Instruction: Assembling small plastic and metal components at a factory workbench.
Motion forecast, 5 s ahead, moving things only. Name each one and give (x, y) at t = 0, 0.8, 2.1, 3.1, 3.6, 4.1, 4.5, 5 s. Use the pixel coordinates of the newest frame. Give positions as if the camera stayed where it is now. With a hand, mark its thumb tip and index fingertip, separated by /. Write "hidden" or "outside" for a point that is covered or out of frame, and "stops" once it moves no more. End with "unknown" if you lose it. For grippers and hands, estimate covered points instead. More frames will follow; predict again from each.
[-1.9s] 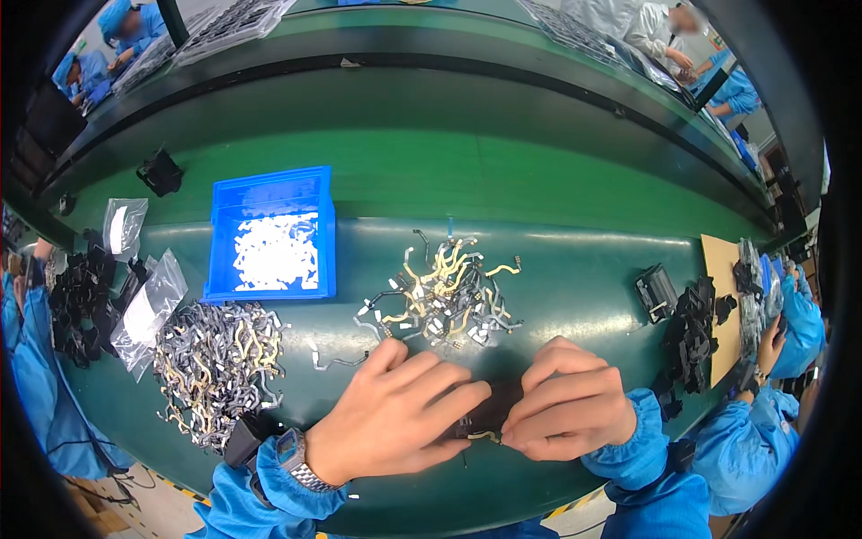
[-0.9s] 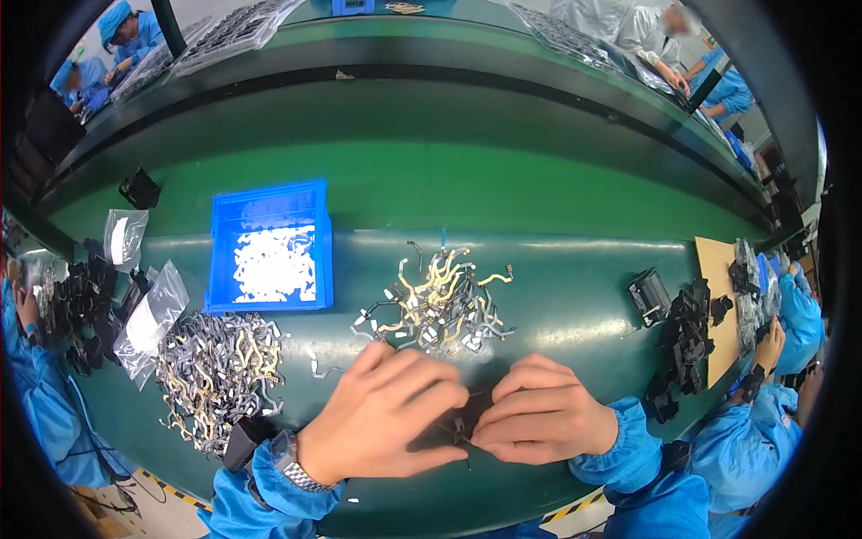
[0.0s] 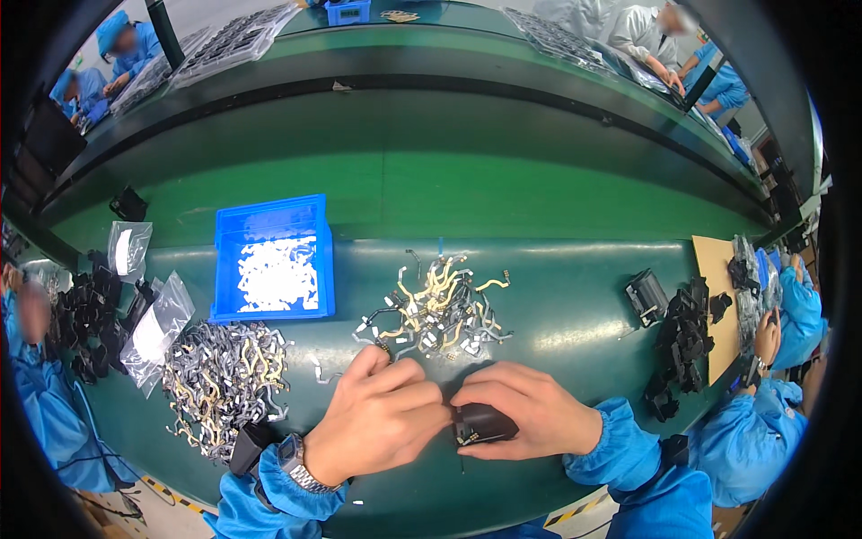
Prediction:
black plastic housing: (483, 423) (482, 425) (469, 396) (459, 393) (461, 396) (483, 405) (459, 380) (479, 178)
left hand: (435, 425)/(437, 421) (432, 420)/(436, 416) (457, 441)/(463, 428) (464, 441)/(465, 428) (467, 443)/(470, 429) (464, 433)/(468, 421) (445, 402)/(457, 391) (436, 397)/(445, 389)
right hand: (465, 450)/(457, 402) (481, 447)/(460, 405) (480, 447)/(486, 439) (484, 435)/(483, 388) (482, 438)/(488, 390) (499, 423)/(486, 357) (487, 388)/(464, 326) (505, 228)/(549, 171)

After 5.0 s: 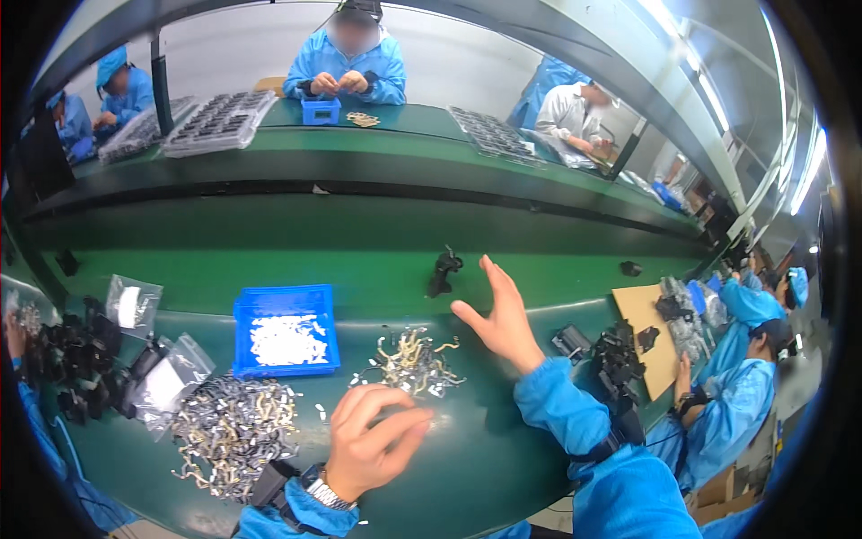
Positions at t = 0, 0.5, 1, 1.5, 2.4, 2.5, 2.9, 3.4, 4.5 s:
black plastic housing: (571, 344) (566, 345) (434, 429) (430, 440) (445, 462) stops
yellow and gray flex cable: hidden hidden hidden hidden hidden hidden (413, 404) (424, 387) (410, 387)
left hand: (420, 424)/(426, 415) (430, 424)/(436, 416) (406, 420)/(411, 405) (406, 424)/(405, 408) (398, 410)/(403, 402) (399, 416)/(407, 402) (407, 412)/(410, 402) (406, 385)/(405, 381) (382, 389)/(389, 381)
right hand: (457, 305)/(489, 259) (559, 364)/(560, 323) (450, 456)/(435, 453) (451, 482)/(441, 470) (482, 460)/(478, 462) (483, 458)/(479, 460) (470, 449)/(465, 449) (443, 401)/(442, 383) (429, 386)/(430, 382)

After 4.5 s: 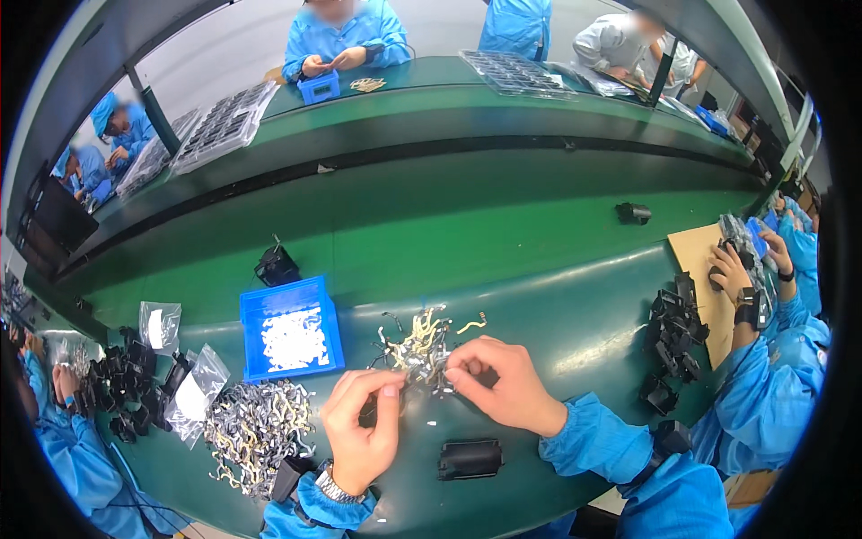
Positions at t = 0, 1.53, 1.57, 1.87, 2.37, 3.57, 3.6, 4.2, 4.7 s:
yellow and gray flex cable: (426, 379) (447, 394) (447, 394) (443, 396) (449, 392) (480, 484) (480, 481) (482, 471) (472, 475)
left hand: (391, 384)/(399, 376) (439, 406)/(431, 399) (439, 406)/(432, 400) (433, 405)/(430, 399) (290, 372)/(305, 337) (457, 483)/(482, 441) (459, 484)/(483, 441) (468, 482)/(481, 439) (467, 479)/(479, 435)
right hand: (451, 373)/(451, 368) (453, 396)/(455, 390) (452, 397)/(454, 391) (447, 404)/(449, 395) (461, 397)/(466, 392) (516, 482)/(503, 480) (514, 479)/(501, 477) (511, 473)/(500, 472) (501, 486)/(484, 482)

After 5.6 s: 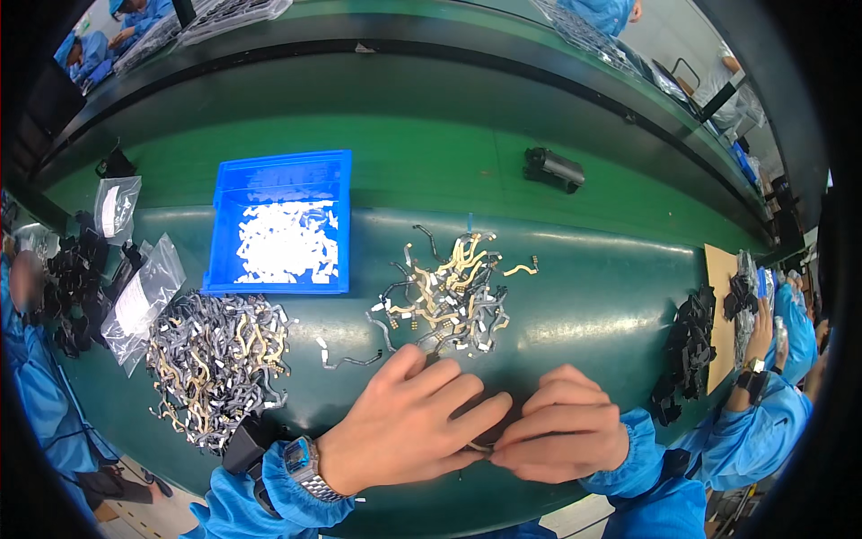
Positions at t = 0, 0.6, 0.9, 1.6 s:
yellow and gray flex cable: (481, 447) (474, 431) (473, 427) hidden
left hand: (470, 452)/(502, 405) (463, 447)/(488, 400) (450, 432)/(451, 424) (447, 421)/(441, 421)
right hand: (506, 457)/(495, 453) (499, 451)/(485, 444) (490, 451)/(481, 444) (471, 451)/(468, 381)

